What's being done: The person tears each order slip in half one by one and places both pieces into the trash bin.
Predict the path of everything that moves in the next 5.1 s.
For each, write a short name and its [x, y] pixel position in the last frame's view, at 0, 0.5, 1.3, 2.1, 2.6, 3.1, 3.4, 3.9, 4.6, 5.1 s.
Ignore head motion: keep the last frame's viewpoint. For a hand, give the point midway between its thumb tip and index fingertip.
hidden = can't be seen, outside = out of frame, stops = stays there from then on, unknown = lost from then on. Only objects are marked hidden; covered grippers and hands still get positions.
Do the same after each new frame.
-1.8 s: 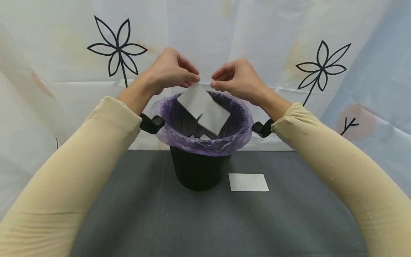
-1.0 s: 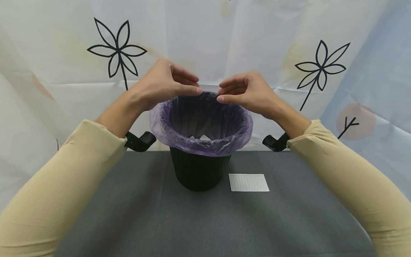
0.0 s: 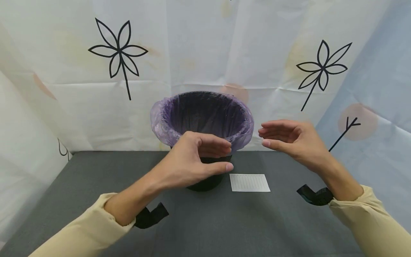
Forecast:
white lined order slip: [249, 183] [249, 183] [249, 183] [251, 184] [253, 187] [254, 197] [254, 198] [248, 199] [220, 204] [202, 201]
left hand: [231, 158] [243, 188] [244, 193] [240, 190] [236, 185] [240, 189] [239, 191] [237, 193] [209, 198] [191, 195]
right hand: [262, 136] [270, 156] [266, 177] [260, 183] [264, 185] [262, 189] [262, 189] [259, 190] [232, 195] [216, 192]

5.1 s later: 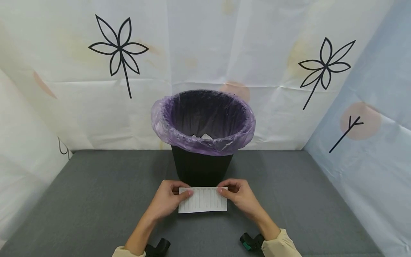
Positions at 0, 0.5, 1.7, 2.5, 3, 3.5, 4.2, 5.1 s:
white lined order slip: [203, 200] [204, 201] [205, 206] [203, 209] [203, 205] [186, 203] [184, 196] [183, 164]
torn half of white lined order slip: hidden hidden hidden hidden hidden [222, 196] [229, 192] [239, 163]
left hand: [192, 194] [193, 196] [202, 199] [200, 197] [195, 193] [189, 190] [190, 182] [192, 149]
right hand: [216, 191] [212, 192] [206, 197] [205, 199] [210, 193] [221, 185] [228, 182] [234, 153]

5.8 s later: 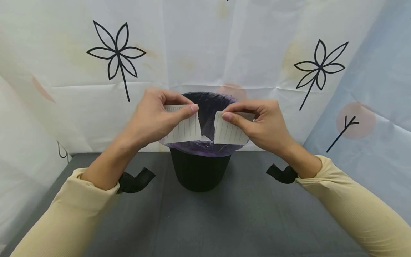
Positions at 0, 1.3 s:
white lined order slip: [183, 126] [183, 81]
torn half of white lined order slip: [231, 129] [223, 88]
left hand: [195, 110] [192, 63]
right hand: [223, 117] [213, 73]

